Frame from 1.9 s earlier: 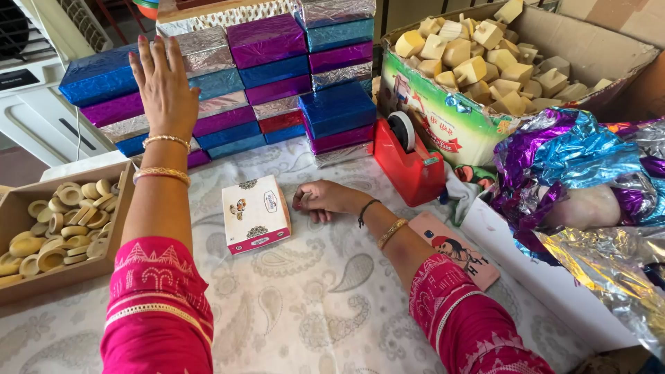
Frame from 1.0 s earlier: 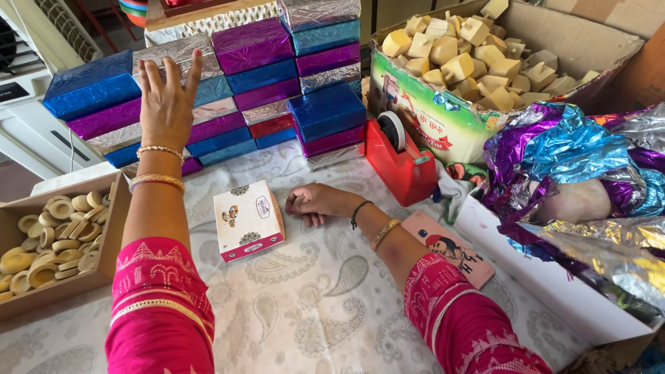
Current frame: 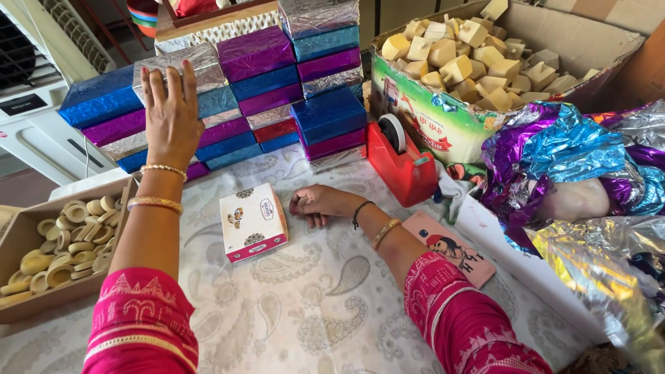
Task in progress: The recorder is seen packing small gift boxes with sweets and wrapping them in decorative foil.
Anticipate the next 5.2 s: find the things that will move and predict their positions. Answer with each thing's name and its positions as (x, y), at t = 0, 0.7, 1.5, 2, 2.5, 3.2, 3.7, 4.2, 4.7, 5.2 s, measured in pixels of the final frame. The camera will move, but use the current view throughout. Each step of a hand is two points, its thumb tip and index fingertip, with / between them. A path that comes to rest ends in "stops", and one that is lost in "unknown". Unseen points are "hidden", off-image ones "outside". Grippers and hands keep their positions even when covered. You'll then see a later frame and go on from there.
silver and light blue foil-wrapped box pair: (197, 81) (276, 96) (320, 86) (320, 87) (329, 84) stops
blue and purple foil-wrapped box pair: (105, 104) (105, 104) (105, 104) (105, 104) (105, 104) (105, 104) (105, 104) (126, 97) (129, 95) (187, 128)
white and pink sweet box: (253, 222) (253, 222) (253, 222) (253, 222) (253, 222) (253, 222) (253, 222) (253, 222) (253, 222) (267, 219)
left hand: (200, 121)/(182, 59) (273, 135)/(282, 75) (317, 102)/(264, 69) (296, 99)/(283, 100) (244, 118)/(198, 87) (146, 143)/(119, 75) (149, 142)/(106, 78) (127, 113)/(96, 93) (136, 146)/(119, 84) (185, 176)/(175, 123)
right hand: (295, 210)/(293, 212) (296, 209)/(294, 211) (294, 207)/(293, 210) (292, 209)/(289, 208) (297, 207)/(295, 212) (303, 208)/(301, 211) (304, 208)/(302, 211) (305, 207)/(301, 209) (307, 207)/(304, 210) (289, 194)/(293, 195)

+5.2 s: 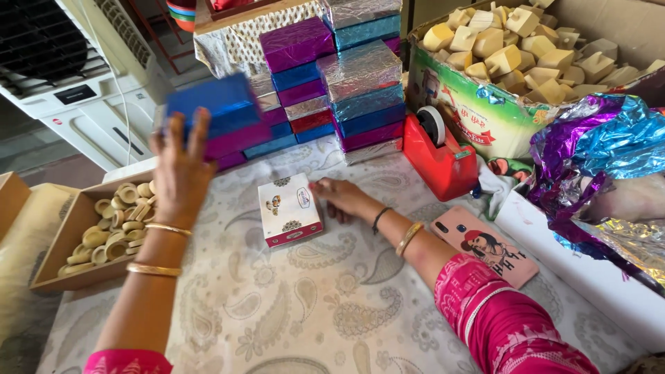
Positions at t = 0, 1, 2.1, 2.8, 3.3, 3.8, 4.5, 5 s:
blue and purple foil-wrapped box pair: (218, 116) (318, 141) (318, 147) stops
silver and dark blue foil-wrapped box pair: (183, 128) (183, 128) (191, 112) (171, 104) (198, 121) (195, 109) (302, 113) (308, 108)
white and pink sweet box: (290, 210) (273, 231) (263, 222) (268, 219) (270, 223) stops
left hand: (212, 163)/(206, 111) (302, 179)/(309, 135) (196, 156)/(171, 101) (176, 145)/(154, 105) (195, 160)/(190, 109) (203, 155)/(174, 113) (300, 148)/(288, 92) (309, 122)/(293, 96)
right hand: (311, 186)/(315, 188) (286, 225)/(288, 213) (300, 218)/(291, 204) (303, 216)/(292, 202) (306, 217)/(295, 203) (307, 217)/(293, 203) (300, 218)/(290, 202) (320, 178)/(317, 172)

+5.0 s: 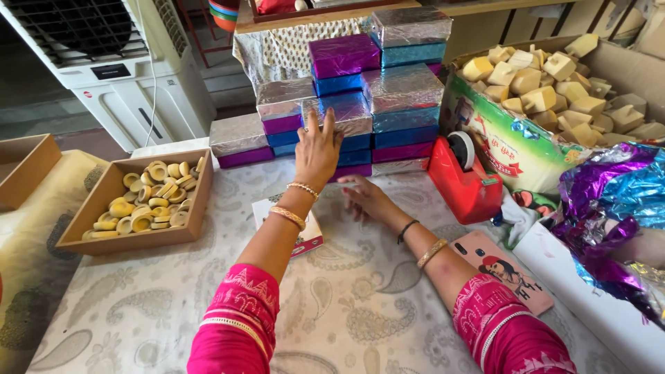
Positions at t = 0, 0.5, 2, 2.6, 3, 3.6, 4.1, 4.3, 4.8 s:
white and pink sweet box: (295, 231) (295, 231) (296, 214) (308, 229) (318, 227) stops
left hand: (342, 134)/(330, 107) (261, 125)/(241, 116) (295, 214)/(271, 194) (302, 230)/(286, 207) (315, 233)/(297, 207) stops
right hand: (344, 189)/(340, 182) (346, 196)/(342, 189) (344, 218)/(339, 205) (348, 221)/(346, 217) (345, 213)/(354, 221) (341, 215)/(354, 224) (338, 215)/(346, 224) (339, 215)/(344, 218) (338, 218)/(339, 199)

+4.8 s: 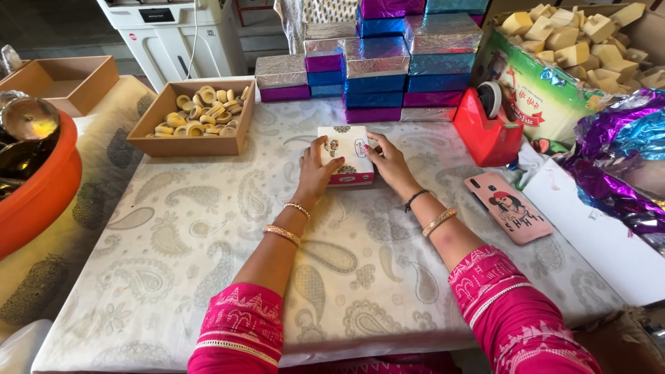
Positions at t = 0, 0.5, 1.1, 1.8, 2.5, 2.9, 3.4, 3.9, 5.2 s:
red tape dispenser: (486, 126) (486, 126) (486, 126) (486, 126) (486, 126) (486, 126) (471, 129) (473, 131) (468, 135)
left hand: (342, 162)/(325, 139) (338, 162)/(327, 139) (337, 160)/(325, 133) (333, 93)/(323, 90) (351, 70)/(330, 80) (337, 79)/(326, 90) (342, 83)/(336, 92) (345, 83)/(332, 95) (343, 89)/(342, 79)
right hand: (365, 149)/(367, 135) (366, 151)/(369, 135) (363, 149)/(359, 134) (387, 132)/(376, 134) (373, 141)/(365, 141) (425, 127)/(427, 124) (467, 128)/(485, 88) (468, 131)/(493, 82) (455, 101)/(478, 64)

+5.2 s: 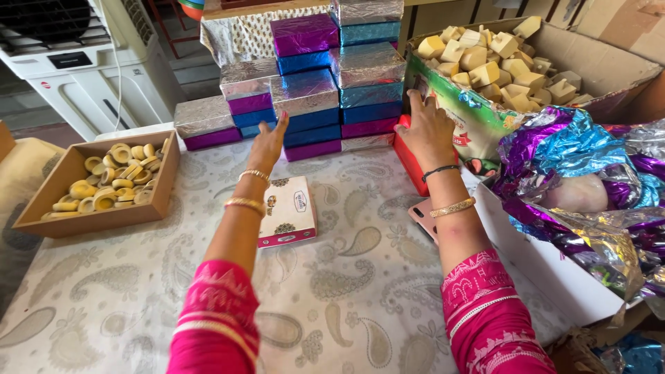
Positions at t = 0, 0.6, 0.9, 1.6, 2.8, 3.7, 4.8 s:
white and pink sweet box: (286, 211) (277, 209) (277, 208) (291, 207) (349, 220) stops
red tape dispenser: (416, 156) (430, 136) stops
smooth pale pink stone: (577, 195) (577, 195) (577, 195) hidden (598, 172) (661, 179) outside
light blue foil sheet: (580, 148) (580, 148) (580, 148) (580, 148) (580, 148) (584, 108) (579, 86)
left hand: (284, 126)/(283, 113) (268, 210)/(254, 193) (265, 218)/(245, 186) (268, 207)/(257, 184) (551, 173)/(542, 186) (566, 112)/(560, 108) (557, 98)/(547, 93)
right hand: (396, 129)/(412, 93) (287, 198)/(297, 166) (288, 198)/(296, 172) (490, 125)/(492, 117) (570, 192)/(593, 136) (619, 200)/(626, 149) outside

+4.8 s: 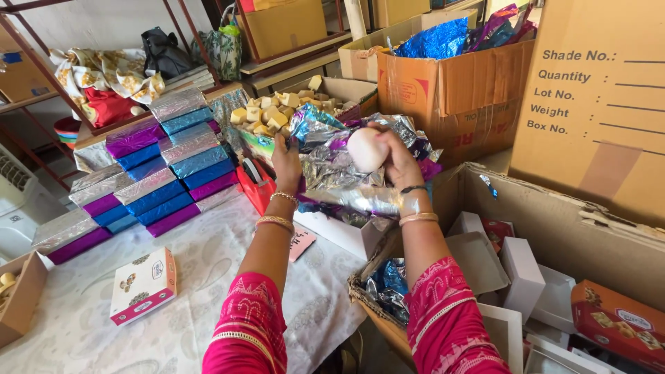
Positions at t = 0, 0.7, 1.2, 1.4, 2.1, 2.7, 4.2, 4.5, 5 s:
smooth pale pink stone: (367, 149) (367, 145) (349, 163) (348, 165) (348, 164) (363, 164) hidden hidden hidden
light blue foil sheet: (312, 127) (287, 134) (302, 147) (287, 137) (246, 152) (259, 144) (299, 125) (285, 101) (272, 109)
left hand: (296, 139)/(289, 138) (287, 155)/(276, 153) (283, 147)/(294, 141) (255, 120)/(263, 113) (200, 126)/(199, 116) (88, 198)/(97, 200) (302, 124)/(304, 122) (282, 88)/(281, 86) (265, 93)/(262, 85)
right hand: (375, 138)/(367, 126) (374, 131)/(365, 121) (342, 162)/(345, 156) (343, 165)/(341, 155) (343, 169)/(343, 159) (356, 171)/(353, 158) (345, 181)/(321, 142) (330, 159)/(335, 156) (331, 162)/(331, 145)

